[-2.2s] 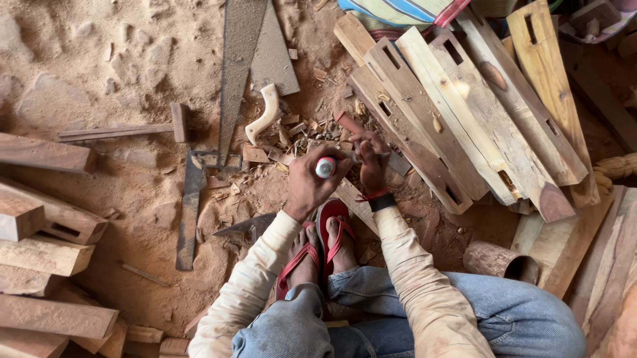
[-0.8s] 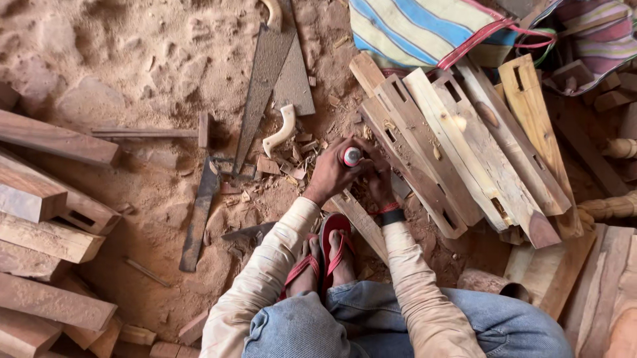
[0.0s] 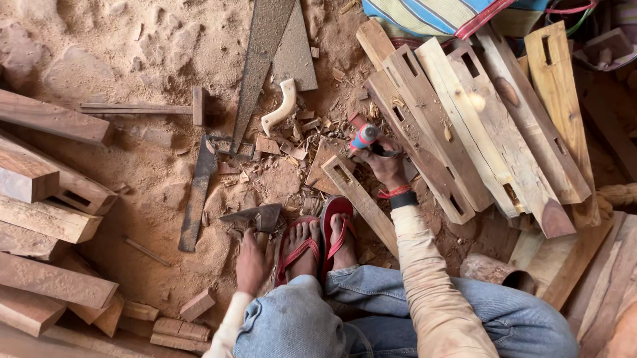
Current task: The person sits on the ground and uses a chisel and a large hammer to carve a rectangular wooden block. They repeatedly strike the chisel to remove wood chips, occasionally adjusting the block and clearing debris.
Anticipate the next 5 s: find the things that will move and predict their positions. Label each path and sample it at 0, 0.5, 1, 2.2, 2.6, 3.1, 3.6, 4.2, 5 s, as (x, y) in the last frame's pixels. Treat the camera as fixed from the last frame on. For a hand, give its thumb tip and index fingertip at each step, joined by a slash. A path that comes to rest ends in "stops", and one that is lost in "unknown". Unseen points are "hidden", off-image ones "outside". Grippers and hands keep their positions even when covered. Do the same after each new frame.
chisel with blue and red handle: (362, 139) (350, 142) (359, 138) (352, 135) (362, 143) (354, 126) (333, 115) (350, 112) (371, 149)
chisel with wooden handle: (383, 151) (371, 151) (376, 146) (369, 149) (374, 150) (380, 152) (360, 146) (369, 147) (394, 151)
large adze-like hammer with wooden handle: (259, 221) (272, 181) (320, 134) (264, 221) (248, 224) stops
left hand: (272, 243)/(253, 230) (285, 218)/(277, 195) (322, 166)/(313, 148) (279, 243)/(273, 239) (353, 182)/(341, 138) (362, 136)/(357, 116) (340, 100)/(331, 84) (365, 92)/(353, 70) (372, 155)/(369, 132)
right hand: (355, 151)/(356, 139) (347, 151)/(354, 140) (351, 144)/(354, 137) (348, 146)/(351, 135) (356, 154)/(363, 131) (386, 137)/(388, 121) (364, 123)/(350, 129) (358, 146)/(368, 112) (369, 142)/(373, 126)

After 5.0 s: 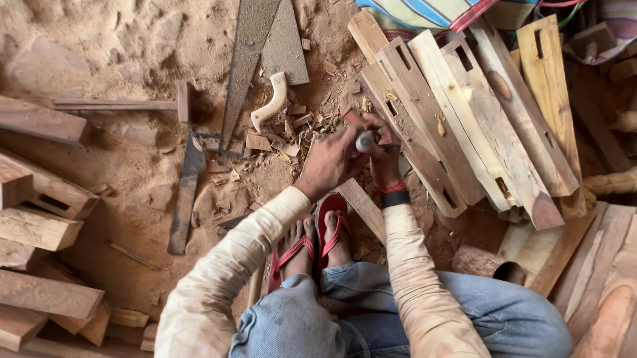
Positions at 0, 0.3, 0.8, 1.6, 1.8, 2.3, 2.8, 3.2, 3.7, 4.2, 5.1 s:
chisel with blue and red handle: (363, 144) (355, 147) (346, 143) (354, 140) (356, 139) (376, 123) (423, 128) (445, 134) (429, 123) (417, 118) (300, 134)
chisel with wooden handle: (386, 146) (378, 147) (366, 148) (368, 147) (372, 147) (370, 147) (384, 151) (394, 160) (388, 156) (372, 153) (318, 152)
large adze-like hammer with wooden handle: (239, 223) (239, 223) (239, 223) (298, 142) (319, 133) (253, 231) (249, 222) stops
left hand: (365, 150)/(362, 128) (363, 158)/(354, 132) (292, 206)/(273, 185) (311, 180)/(298, 170) (306, 169)/(295, 157) (263, 253)/(253, 251) (295, 188)/(290, 169) (329, 196)/(330, 167) (336, 196)/(334, 170) (313, 168)/(300, 142) (322, 198)/(315, 178)
right hand: (361, 137)/(364, 120) (353, 152)/(350, 134) (341, 153)/(342, 138) (342, 147)/(344, 138) (348, 149)/(347, 135) (375, 130)/(375, 115) (441, 130)/(422, 98) (457, 130)/(442, 104) (443, 117)/(427, 93) (436, 110)/(421, 107) (313, 142)/(297, 122)

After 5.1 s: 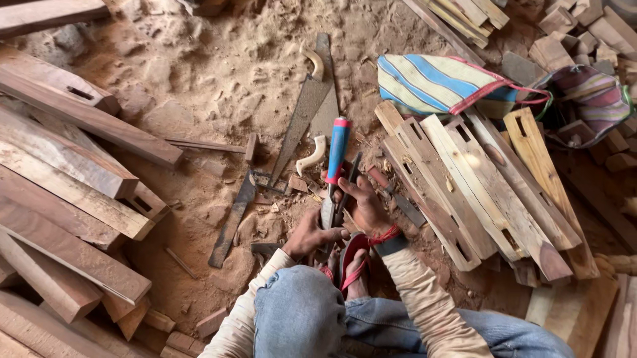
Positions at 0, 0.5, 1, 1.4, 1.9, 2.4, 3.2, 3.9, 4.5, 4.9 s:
chisel with blue and red handle: (332, 179) (294, 171) (265, 192) (273, 200) (269, 213) (268, 216) (266, 222) stops
chisel with wooden handle: (345, 194) (306, 194) (265, 214) (258, 207) (251, 210) (369, 164) (411, 215) (425, 296) (435, 288) (431, 292)
long wooden block with mortise slot: (382, 250) (382, 250) (382, 250) (390, 238) (393, 245) (407, 266) (407, 266) (407, 266) (407, 266) (416, 266)
left hand: (345, 234)/(340, 220) (317, 218)/(306, 205) (280, 233)/(263, 206) (251, 232)/(261, 206) (249, 231)/(253, 206) (351, 182)/(356, 169) (325, 262)/(329, 237) (428, 284)/(426, 279) (330, 235)/(338, 213) (350, 248)/(359, 233)
right hand: (343, 181)/(332, 170) (383, 174)/(376, 163) (387, 262)/(388, 226) (392, 256)/(393, 222) (402, 268)/(402, 244) (397, 188)/(389, 141) (402, 234)/(401, 207) (420, 302)/(427, 281) (435, 307)/(441, 280) (431, 309)/(437, 281)

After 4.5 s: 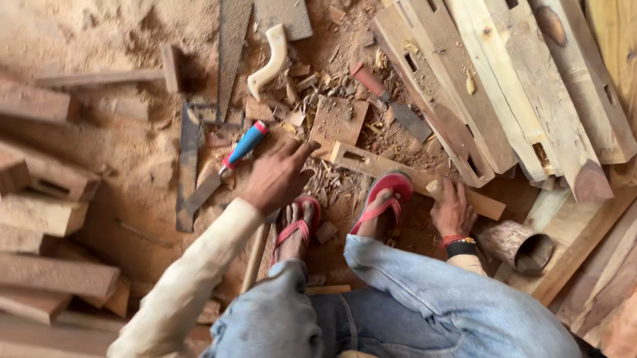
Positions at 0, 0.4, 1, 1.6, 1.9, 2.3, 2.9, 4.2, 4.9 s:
chisel with wooden handle: (436, 189) (432, 195) (458, 177) (476, 214) (512, 215) (507, 226) (504, 211) (413, 151) (406, 161)
large adze-like hammer with wooden handle: (259, 244) (259, 244) (259, 244) (259, 244) (259, 244) (259, 244) hidden (259, 204) (239, 163)
long wooden block with mortise slot: (416, 181) (418, 182) (428, 181) (428, 181) (428, 181) (428, 181) (424, 177) (430, 184) (430, 184)
left hand: (311, 172)/(318, 143) (340, 163)/(349, 144) (345, 159)/(355, 133) (393, 216)/(406, 198) (368, 227)/(374, 213) (373, 244)/(374, 233) (353, 142)/(359, 130) (275, 227)/(267, 224) (310, 165)/(294, 130)
right hand: (435, 207)/(443, 181) (431, 211)/(440, 184) (448, 182)/(467, 166) (459, 202)/(484, 191) (487, 196)/(516, 187) (488, 204)/(516, 198) (466, 199)/(490, 175) (423, 143)/(425, 145) (405, 155)/(409, 156)

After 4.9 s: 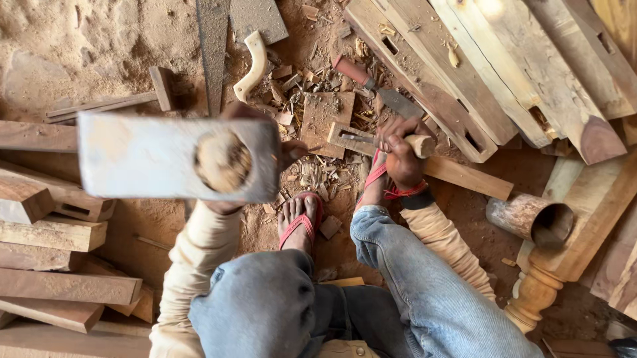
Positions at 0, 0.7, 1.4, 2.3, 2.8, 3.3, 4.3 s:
chisel with wooden handle: (396, 144) (376, 170) (379, 170) (388, 160) (386, 159) (386, 158) (390, 134)
large adze-like hammer with wooden handle: (189, 159) (211, 144) (238, 117) (216, 119) (211, 118) (210, 116) (229, 114)
left hand: (291, 159)/(273, 128) (294, 159)/(285, 127) (311, 144)/(312, 113) (306, 143)/(316, 124) (307, 139)/(306, 121) (309, 140)/(306, 120) (307, 140)/(312, 112)
right hand: (394, 138)/(399, 138) (369, 187)/(374, 179) (364, 182)/(373, 180) (380, 170)/(389, 165) (375, 166)/(382, 164) (375, 167)/(383, 164) (383, 137)/(391, 136)

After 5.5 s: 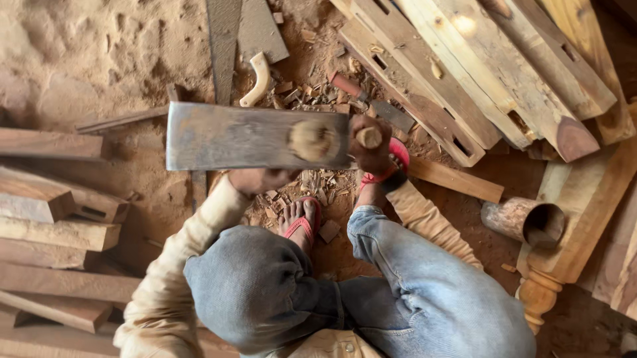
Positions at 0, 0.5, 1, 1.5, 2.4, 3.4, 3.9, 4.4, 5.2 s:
chisel with wooden handle: (368, 138) hidden hidden hidden (330, 145) (379, 154) (375, 120) (370, 122) (368, 123)
large adze-like hammer with wooden handle: (259, 137) (332, 126) (310, 125) (302, 133) (120, 208) (258, 118) (197, 114) (202, 109) (197, 105)
left hand: (292, 135)/(306, 140) (312, 145)/(320, 114) (296, 134)/(304, 118) (284, 135)/(302, 115) (260, 153)/(262, 129) (295, 150)/(295, 129) (271, 123)/(264, 117) (283, 119)/(274, 120) (276, 113)/(267, 118)
right hand: (346, 144)/(350, 140) (332, 143)/(336, 135) (327, 142)/(332, 130) (320, 153)/(325, 137) (313, 154)/(321, 144) (361, 160)/(367, 158) (353, 108)/(357, 117) (357, 107)/(366, 117) (353, 110)/(361, 119)

